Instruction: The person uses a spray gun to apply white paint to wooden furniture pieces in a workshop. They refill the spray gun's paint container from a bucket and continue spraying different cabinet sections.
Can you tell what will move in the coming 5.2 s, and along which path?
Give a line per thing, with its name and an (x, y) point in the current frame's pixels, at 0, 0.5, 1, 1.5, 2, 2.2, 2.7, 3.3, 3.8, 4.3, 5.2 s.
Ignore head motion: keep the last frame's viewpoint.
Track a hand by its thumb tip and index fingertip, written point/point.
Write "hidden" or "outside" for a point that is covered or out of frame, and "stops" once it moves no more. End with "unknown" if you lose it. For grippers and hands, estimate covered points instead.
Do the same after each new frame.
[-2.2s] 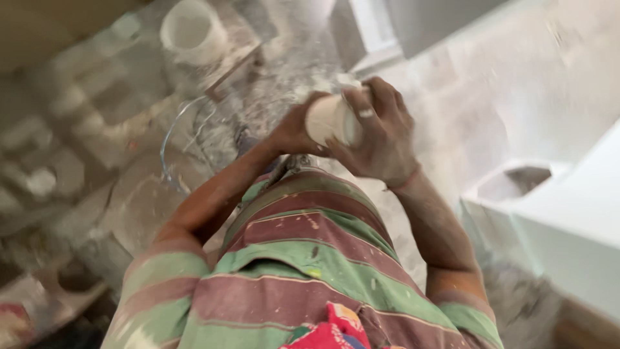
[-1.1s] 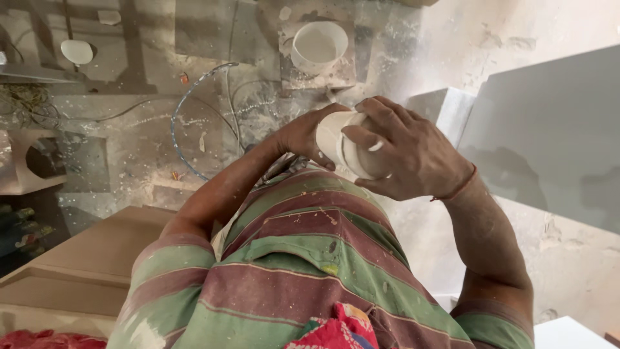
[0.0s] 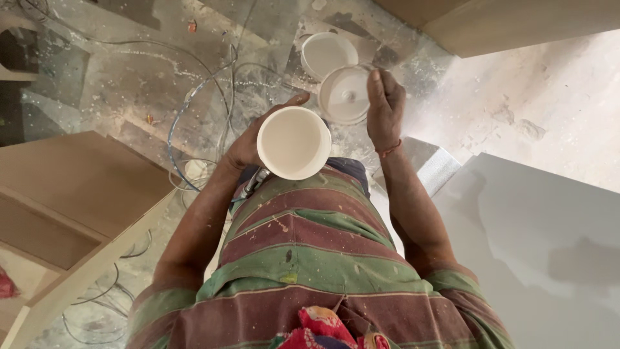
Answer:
spray gun with white paint cup: (291, 143) (296, 152) (259, 149) (257, 153) (250, 141) (255, 123) (286, 89) (302, 97) (305, 96) (309, 95) (313, 96)
round white paint cup lid: (348, 94) (314, 109) (273, 102) (270, 108) (257, 100) (257, 83) (296, 53) (309, 58) (312, 56) (314, 55) (318, 57)
white plastic paint bucket: (328, 55) (328, 55) (328, 55) (334, 63) (335, 63) (353, 71) (348, 77) (318, 87) (298, 88) (300, 90) (305, 90)
blue air hose: (170, 136) (152, 126) (141, 105) (150, 98) (138, 119) (127, 128) (125, 133) (128, 133) (129, 132) (132, 129) (133, 128)
left hand: (282, 173)/(302, 105) (285, 174)/(299, 122) (261, 152)/(261, 114) (258, 161)/(259, 119) (252, 155)/(247, 113) (256, 141)/(249, 97) (287, 120)/(283, 68) (301, 127)/(301, 74) (304, 126)/(303, 72) (307, 126)/(306, 72) (309, 126)/(310, 73)
right hand: (373, 72)/(364, 82) (324, 85)/(324, 97) (361, 101)/(363, 76) (350, 86)/(353, 85) (352, 90)/(359, 89) (382, 106)/(395, 102) (425, 144)/(437, 128) (401, 136)/(409, 123) (374, 143)/(388, 128) (367, 145)/(392, 126) (370, 146)/(395, 126)

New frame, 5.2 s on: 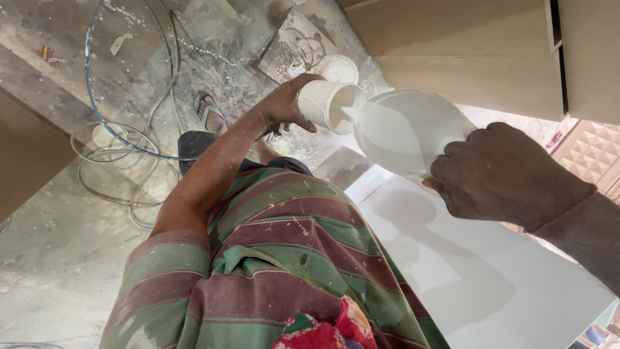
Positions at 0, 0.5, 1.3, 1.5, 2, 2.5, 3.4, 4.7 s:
spray gun with white paint cup: (321, 105) (319, 105) (320, 106) (321, 107) (319, 106) (304, 78) (277, 68) (310, 96)
round white paint cup lid: (337, 71) (336, 72) (335, 73) (336, 75) (335, 74) (321, 42) (281, 24) (320, 46)
white plastic paint bucket: (414, 134) (416, 132) (420, 132) (424, 132) (412, 129) (390, 108) (327, 64) hidden
blue air hose: (88, 78) (88, 75) (84, 70) (84, 68) (86, 68) (81, 84) (110, 164) (88, 194)
left hand: (311, 132)/(322, 82) (310, 133)/(322, 83) (309, 133)/(322, 84) (309, 133)/(323, 86) (309, 132)/(322, 84) (296, 106)/(300, 49) (271, 105)/(264, 39) (294, 138)/(305, 70)
right hand: (433, 186)/(456, 175) (437, 185)/(464, 179) (443, 186)/(463, 179) (443, 187)/(459, 180) (438, 184)/(454, 176) (402, 152)/(411, 157) (305, 81)/(305, 81) (352, 48)/(333, 37)

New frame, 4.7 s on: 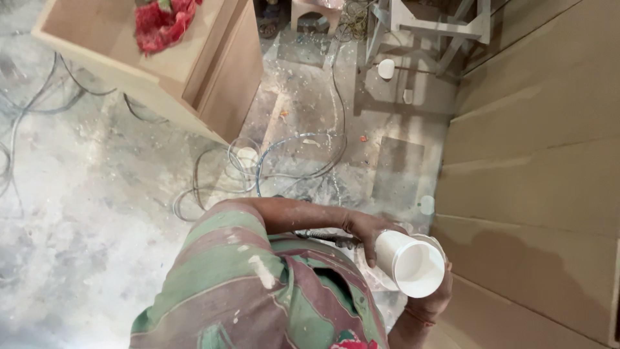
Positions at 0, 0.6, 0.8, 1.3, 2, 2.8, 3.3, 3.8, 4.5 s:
spray gun with white paint cup: (402, 259) (395, 285) (392, 278) (385, 262) (367, 280) (351, 279) (375, 243) (376, 236) (359, 273)
round white paint cup lid: (426, 248) (428, 276) (448, 303) (413, 291) (398, 321) (373, 309) (394, 265) (398, 257) (380, 309)
blue air hose: (261, 165) (251, 190) (244, 193) (239, 189) (249, 190) (247, 154) (232, 128) (229, 128) (273, 131)
left hand: (369, 266)/(411, 246) (362, 293)/(406, 273) (360, 289)/(403, 265) (361, 276)/(395, 256) (342, 297)/(386, 269) (323, 286)/(374, 271) (345, 254)/(391, 240) (347, 250)/(389, 234) (330, 286)/(382, 269)
right hand: (445, 266)/(435, 253) (436, 298)/(434, 285) (439, 304)/(463, 307) (396, 299)/(412, 286) (373, 328)/(421, 303) (339, 294)/(391, 286) (361, 256)/(396, 235) (369, 249)/(412, 234) (353, 286)/(404, 303)

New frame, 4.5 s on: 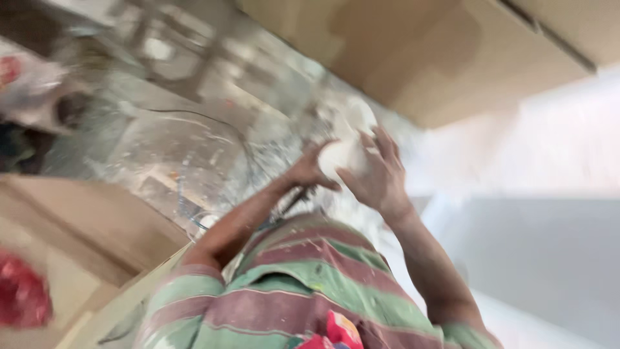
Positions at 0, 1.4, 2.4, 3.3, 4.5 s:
spray gun with white paint cup: (335, 161) (413, 282) (413, 304) (418, 293) (438, 320)
round white paint cup lid: (360, 158) (466, 313) (452, 332) (467, 331) outside
blue air hose: (180, 199) (347, 217) (375, 243) (370, 243) (337, 229)
left hand: (337, 189)/(338, 141) (409, 311)/(433, 274) (413, 334)/(442, 300) (419, 327)/(440, 285) (429, 347)/(458, 310)
right hand: (338, 172)/(361, 138) (435, 312)/(474, 296) (419, 346)/(444, 317) (432, 325)/(470, 309) (449, 347)/(492, 334)

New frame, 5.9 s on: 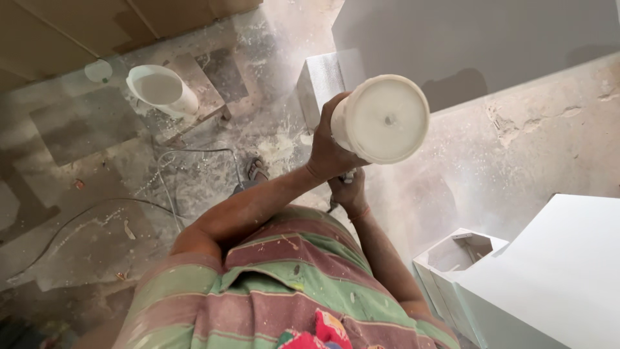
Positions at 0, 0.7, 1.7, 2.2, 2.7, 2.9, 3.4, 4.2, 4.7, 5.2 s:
spray gun with white paint cup: (360, 126) (375, 3) outside outside outside outside outside outside outside outside
round white paint cup lid: (388, 119) outside outside hidden hidden hidden outside outside outside outside
blue air hose: (237, 170) (352, 97) outside outside outside outside outside outside outside outside
left hand: (380, 156)/(348, 94) (382, 21)/outside outside outside outside outside outside outside outside outside
right hand: (326, 170)/(330, 159) (354, 54)/(361, 38) outside outside outside outside outside outside outside outside

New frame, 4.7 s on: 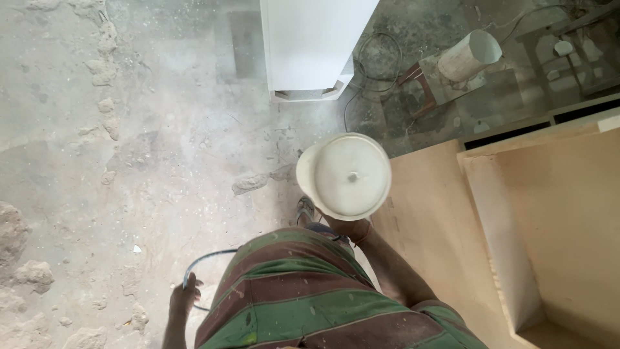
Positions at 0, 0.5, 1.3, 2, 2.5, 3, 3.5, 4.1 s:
spray gun with white paint cup: (322, 176) (398, 159) (405, 171) (346, 209) (347, 207) (340, 170) (321, 170) (325, 194)
round white paint cup lid: (352, 176) (450, 159) (474, 175) (408, 217) (412, 223) (374, 154) (359, 155) (376, 190)
blue air hose: (208, 255) (237, 201) (225, 190) (197, 221) (189, 225) (214, 235) (205, 277) (190, 268)
left hand: (195, 266)/(206, 279) (213, 214)/(218, 229) (219, 217)/(211, 226) (192, 241)/(192, 247) (181, 240)/(181, 242) (179, 246)/(179, 249) (158, 258)/(161, 259) (159, 250)/(163, 250)
right hand: (317, 208)/(316, 200) (369, 184)/(370, 185) (368, 187)/(371, 180) (314, 225)/(318, 222) (315, 219)/(330, 197) (321, 197)/(322, 190) (298, 191)/(305, 184) (297, 208)/(298, 206)

